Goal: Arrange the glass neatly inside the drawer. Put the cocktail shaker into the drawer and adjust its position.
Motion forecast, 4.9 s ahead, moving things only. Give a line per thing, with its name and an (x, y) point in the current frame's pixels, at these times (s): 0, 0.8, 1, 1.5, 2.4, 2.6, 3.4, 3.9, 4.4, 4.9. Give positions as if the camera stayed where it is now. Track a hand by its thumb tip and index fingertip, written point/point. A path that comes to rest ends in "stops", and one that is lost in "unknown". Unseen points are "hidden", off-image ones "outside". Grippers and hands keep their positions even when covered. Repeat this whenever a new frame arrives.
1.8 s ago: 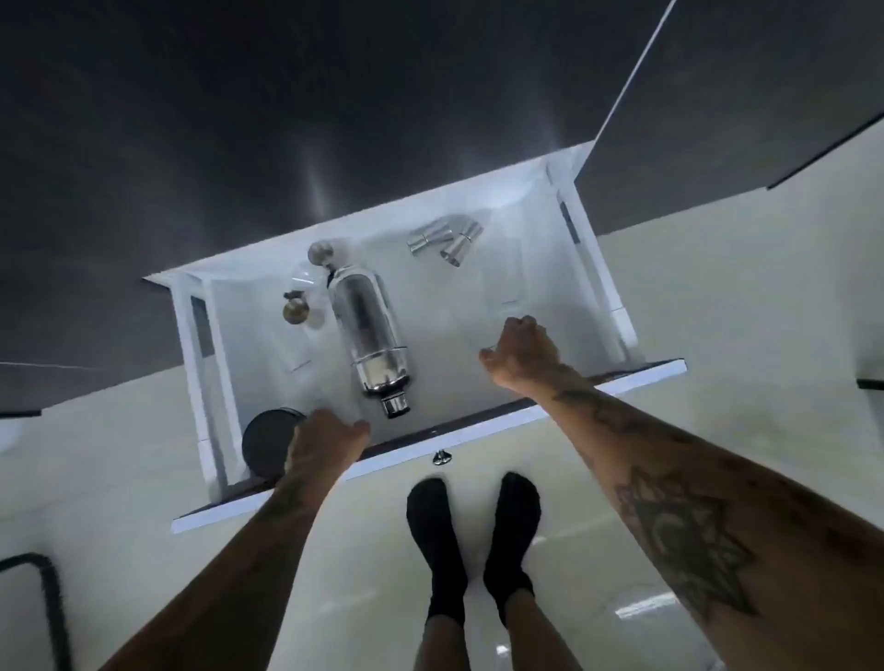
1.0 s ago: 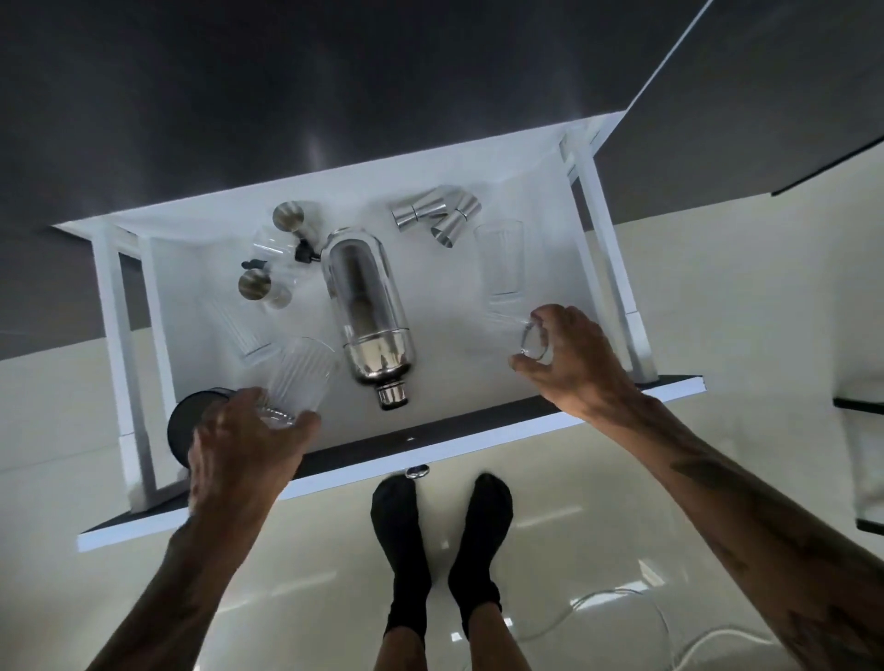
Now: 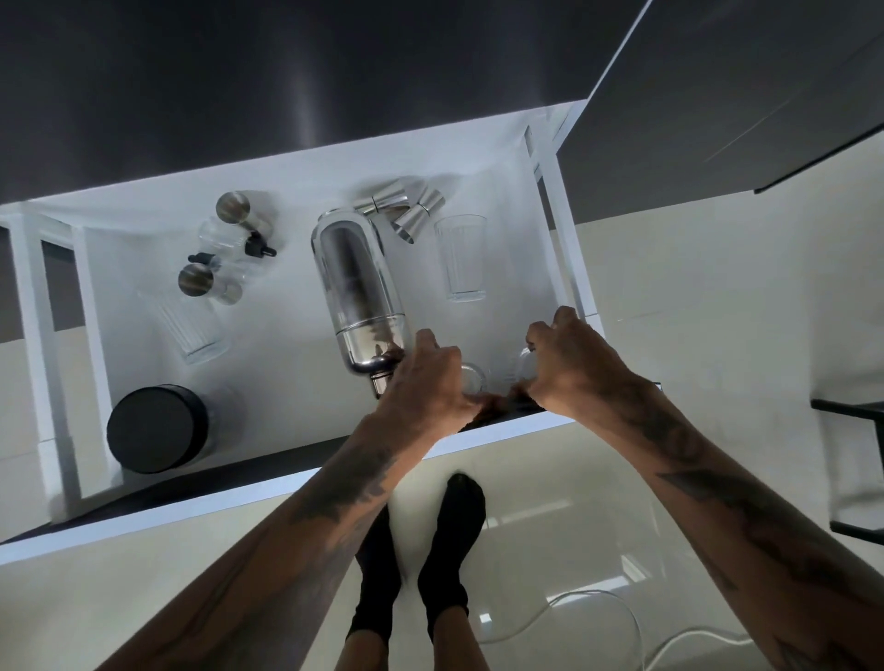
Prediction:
ribbed clear drinking glass: (463, 256) (494, 275) (496, 284) (494, 311) (495, 313) (498, 312) (488, 316) stops
ribbed clear drinking glass: (189, 328) (189, 328) (189, 328) (141, 318) (353, 309) (408, 316) (431, 330) stops
steel cocktail shaker: (359, 297) (359, 297) (359, 297) (359, 297) (359, 297) (359, 297) (359, 297) (282, 313) (314, 251) (249, 235)
round black-lidded jar: (157, 427) (157, 427) (157, 427) (157, 427) (157, 427) (157, 427) (157, 427) (174, 427) (204, 420) (201, 421)
left hand: (497, 395)/(453, 372) (390, 368)/(382, 336) (351, 295)/(346, 280) (203, 314)/(177, 351) (346, 338)/(325, 274) (414, 348)/(417, 273) (288, 345)/(276, 311) (218, 451)/(148, 394) (253, 454)/(194, 381) (255, 453)/(198, 380)
right hand: (521, 379)/(534, 332) (463, 298)/(496, 271) (489, 304)/(512, 265) (485, 341)/(494, 292) (484, 333)/(488, 276) (492, 340)/(496, 291) (475, 320)/(494, 266) (259, 413)/(305, 374) (280, 260)/(346, 250) (156, 207)/(221, 175)

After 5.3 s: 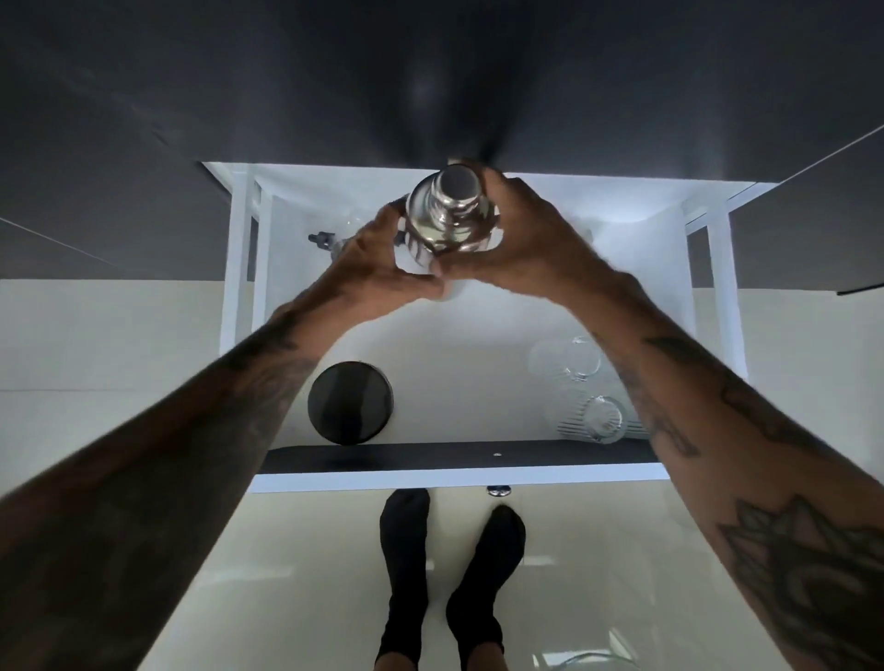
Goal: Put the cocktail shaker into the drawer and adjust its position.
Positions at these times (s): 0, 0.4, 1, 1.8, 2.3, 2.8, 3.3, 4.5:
steel cocktail shaker: (450, 221) (560, 254) (696, 249) (695, 259) (695, 259) (695, 259) (695, 259) (805, 212)
round black-lidded jar: (349, 401) (349, 401) (349, 401) (349, 401) (349, 401) (365, 395) (517, 400) (535, 406)
steel jigger: (534, 229) (534, 229) (534, 229) (499, 290) (479, 295) (482, 280) (479, 280) hidden
left hand: (450, 286)/(423, 208) (560, 319)/(534, 248) (688, 314)/(671, 257) (488, 303)/(490, 268) (481, 323)/(468, 294) (405, 409)/(347, 374) (541, 403)/(493, 358) (577, 233)/(572, 253)
right hand: (431, 266)/(448, 175) (556, 300)/(578, 209) (697, 293)/(752, 206) (577, 307)/(571, 289) (474, 307)/(468, 283) (473, 292)/(478, 250) (529, 359)/(526, 335) outside

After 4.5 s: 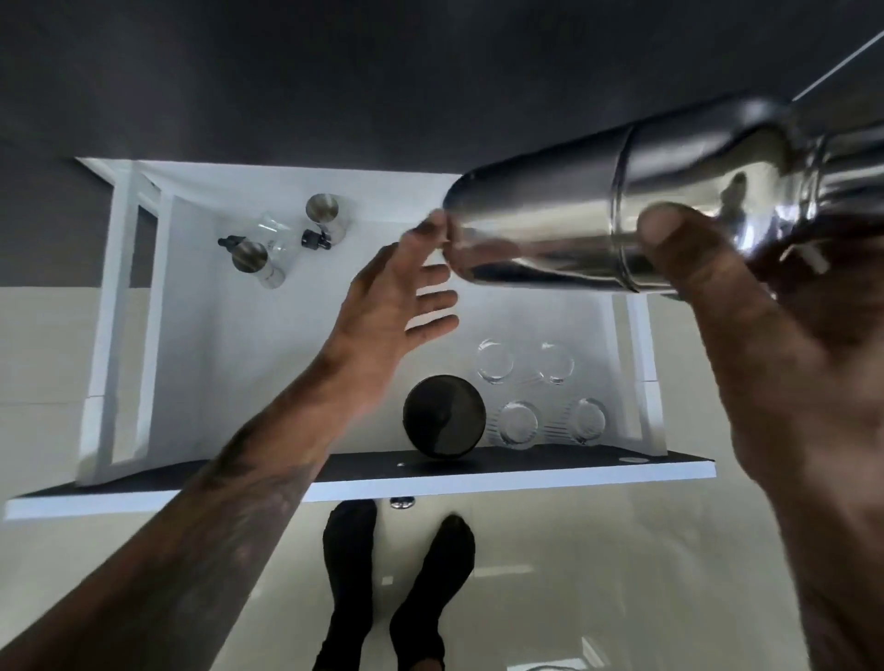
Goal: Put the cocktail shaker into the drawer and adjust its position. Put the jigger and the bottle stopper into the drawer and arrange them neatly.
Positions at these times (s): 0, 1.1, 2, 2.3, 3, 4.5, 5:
steel cocktail shaker: (635, 205) (277, 422) stops
steel jigger: hidden (368, 287) (312, 368) (313, 365) (327, 367) stops
steel jigger: (546, 238) (546, 238) (546, 238) (546, 238) (546, 238) (285, 272) (217, 379)
steel jigger: (254, 260) (254, 260) (252, 259) (246, 353) (249, 371) stops
steel jigger: (323, 212) (323, 212) (323, 212) (323, 212) (327, 244) (291, 370) (291, 370)
left hand: (440, 230)/(454, 253) (238, 387)/(253, 351) (273, 266)/(251, 240) (266, 369)/(256, 338) (230, 318)/(226, 308) (284, 252)/(278, 241) (206, 370)/(210, 351)
right hand: (695, 181)/(757, 164) (373, 271)/(401, 231) (302, 369)/(321, 355) (300, 369)/(322, 358) (313, 242)/(329, 252) (283, 292)/(286, 257) (285, 245)/(275, 217)

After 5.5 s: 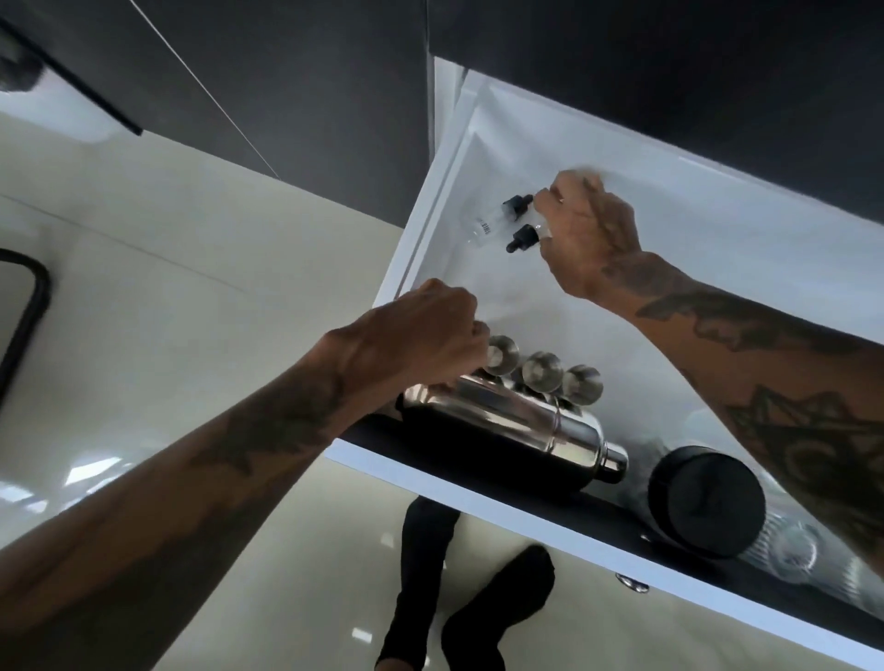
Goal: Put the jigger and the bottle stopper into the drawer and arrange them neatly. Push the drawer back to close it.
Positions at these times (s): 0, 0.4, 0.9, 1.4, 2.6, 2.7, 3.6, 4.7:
clear dropper bottle with black cap: (533, 232) (576, 277) (570, 314) (540, 339) (580, 409) (580, 409) (580, 409) hidden
clear dropper bottle with black cap: (499, 219) (501, 246) (504, 285) (509, 316) (543, 394) (543, 394) (543, 394) hidden
white drawer with dark front: (649, 360) (649, 360) (649, 360) (649, 360) (673, 358) (673, 359) (693, 314) (714, 193)
left hand: (476, 323)/(458, 324) (521, 213)/(520, 195) (505, 305)/(529, 282) (495, 325)/(516, 311) outside/(613, 572) outside/(612, 570) (589, 559)/(665, 468) (726, 358)/(750, 227)
right hand: (556, 233)/(548, 199) (574, 289)/(573, 257) (556, 325)/(547, 296) (559, 327)/(527, 320) outside/(788, 625) outside/(790, 623) (744, 573)/(831, 507) (760, 334)/(816, 256)

